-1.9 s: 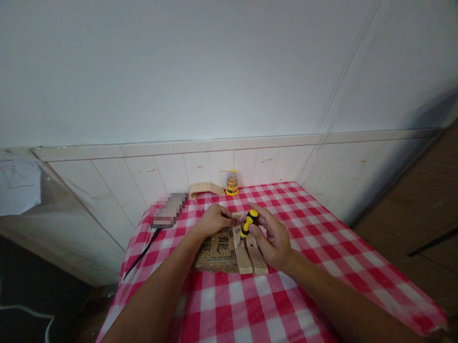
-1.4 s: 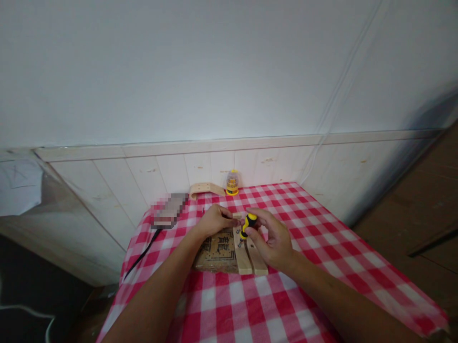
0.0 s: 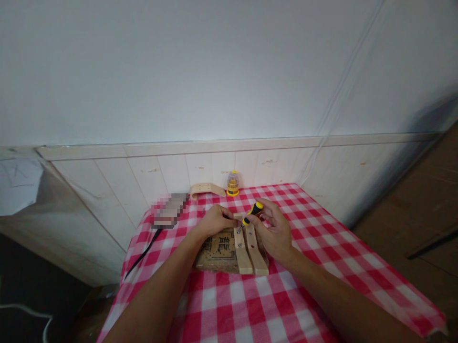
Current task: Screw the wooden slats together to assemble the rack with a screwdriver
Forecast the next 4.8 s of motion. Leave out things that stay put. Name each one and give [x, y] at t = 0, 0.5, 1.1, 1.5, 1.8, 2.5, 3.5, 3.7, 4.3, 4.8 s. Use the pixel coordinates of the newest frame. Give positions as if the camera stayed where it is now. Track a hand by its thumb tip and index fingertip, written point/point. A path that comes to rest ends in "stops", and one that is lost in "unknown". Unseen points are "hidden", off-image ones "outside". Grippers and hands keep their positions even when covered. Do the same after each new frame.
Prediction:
yellow and black screwdriver: [252, 213] [250, 214] [247, 214] [248, 213] [248, 214] [256, 218] [250, 227] stops
right hand: [250, 215]/[255, 200] [251, 214]/[251, 195] [249, 216]/[247, 198] [246, 215]/[247, 199] [244, 217]/[247, 202] [251, 216]/[257, 202] [250, 228]/[247, 208] [249, 228]/[248, 211] [247, 228]/[251, 215] [243, 227]/[252, 214]

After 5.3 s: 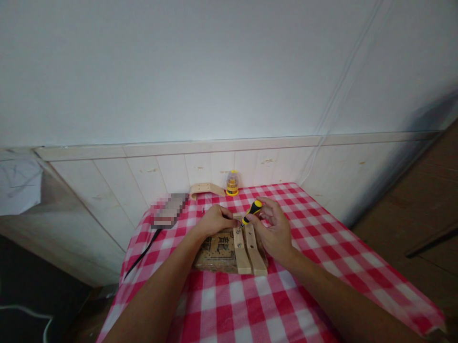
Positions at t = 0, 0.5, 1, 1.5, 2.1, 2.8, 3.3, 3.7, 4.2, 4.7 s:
yellow and black screwdriver: [252, 212] [249, 212] [247, 213] [248, 214] [250, 213] [252, 221] [248, 224] [248, 224] [248, 223] [252, 212]
right hand: [249, 213]/[256, 199] [248, 215]/[250, 197] [246, 216]/[246, 199] [248, 217]/[247, 202] [244, 215]/[252, 202] [249, 220]/[255, 207] [250, 225]/[246, 207] [245, 224]/[249, 210] [241, 225]/[250, 213] [249, 213]/[256, 203]

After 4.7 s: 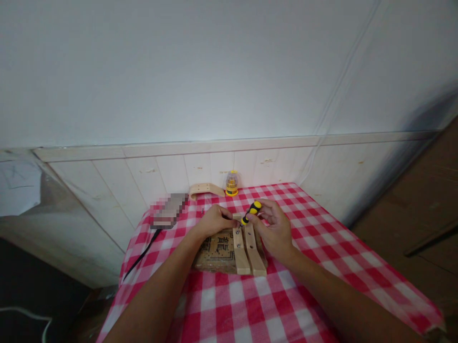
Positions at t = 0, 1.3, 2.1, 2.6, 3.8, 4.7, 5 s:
yellow and black screwdriver: [251, 212] [246, 213] [249, 213] [251, 220] [248, 223] [252, 215] [251, 214]
right hand: [249, 213]/[255, 203] [248, 214]/[244, 198] [242, 215]/[249, 201] [248, 218]/[252, 203] [244, 224]/[247, 210] [247, 216]/[255, 206] [247, 214]/[255, 204]

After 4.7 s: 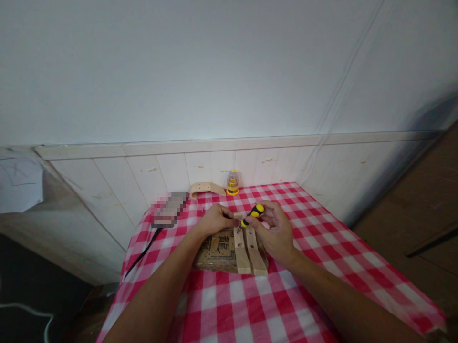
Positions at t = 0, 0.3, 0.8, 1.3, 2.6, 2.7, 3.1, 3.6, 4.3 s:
left hand: [240, 223]/[236, 225] [239, 223]/[236, 224] [240, 223]/[237, 224] [240, 223]/[235, 225] [237, 226]/[234, 229] [236, 226]/[233, 230] stops
right hand: [248, 215]/[256, 205] [248, 214]/[256, 204] [248, 213]/[252, 201] [251, 215]/[250, 195] [248, 219]/[246, 204] [247, 221]/[244, 205] [243, 221]/[246, 206] [246, 219]/[252, 205] [251, 223]/[254, 208]

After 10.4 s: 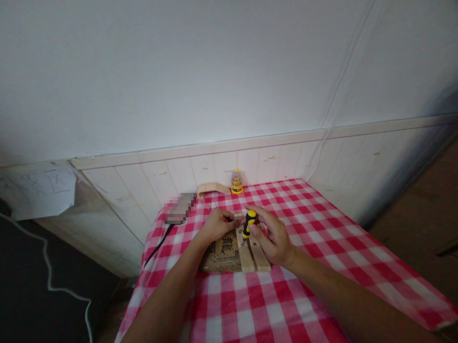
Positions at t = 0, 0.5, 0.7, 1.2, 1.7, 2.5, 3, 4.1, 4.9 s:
yellow and black screwdriver: [249, 224] [250, 223] [250, 223] [253, 211] [250, 212] stops
right hand: [251, 224]/[245, 208] [246, 223]/[252, 212] [246, 223]/[253, 214] [252, 212]/[259, 202] [250, 213]/[252, 200] [248, 215]/[248, 201] [245, 214]/[251, 202] [251, 217]/[248, 201] [246, 215]/[249, 201]

